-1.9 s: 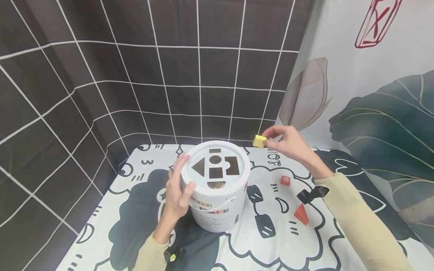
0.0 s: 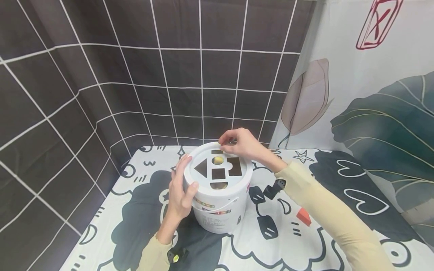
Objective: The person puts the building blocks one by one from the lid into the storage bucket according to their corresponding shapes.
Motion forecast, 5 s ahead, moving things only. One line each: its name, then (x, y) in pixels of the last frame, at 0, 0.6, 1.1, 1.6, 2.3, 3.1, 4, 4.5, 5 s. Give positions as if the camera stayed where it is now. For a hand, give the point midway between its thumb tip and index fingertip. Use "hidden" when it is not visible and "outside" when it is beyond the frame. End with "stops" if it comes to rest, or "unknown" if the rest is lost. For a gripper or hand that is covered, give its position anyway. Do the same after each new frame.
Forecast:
red cube with white circle mark: (288, 181) (288, 181) (288, 181) (288, 181) (289, 181) (288, 181) (282, 164) (276, 153) (260, 152)
right hand: (225, 146) (263, 145) (290, 161) (296, 172) (296, 181) (294, 183) (288, 166) (281, 155) (267, 154)

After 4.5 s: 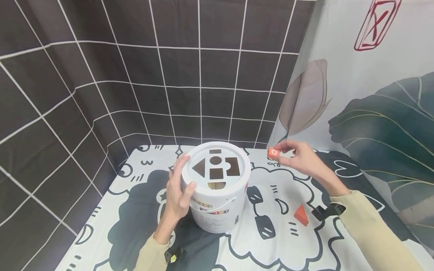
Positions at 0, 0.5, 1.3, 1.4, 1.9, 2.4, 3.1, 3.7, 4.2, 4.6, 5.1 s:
red cube with white circle mark: (274, 154) (259, 152) (230, 161) (226, 162) (218, 166) hidden hidden hidden hidden hidden hidden
right hand: (279, 155) (265, 154) (235, 162) (231, 164) (223, 168) (227, 168) (288, 175) (309, 202) (309, 212) stops

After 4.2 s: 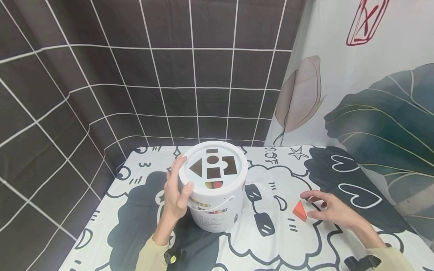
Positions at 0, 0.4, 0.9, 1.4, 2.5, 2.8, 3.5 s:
red-orange triangular block: (300, 211) (300, 211) (299, 210) (294, 192) (267, 165) (250, 161) (206, 160)
right hand: (307, 208) (305, 210) (305, 209) (301, 191) (273, 162) (258, 158) (217, 160)

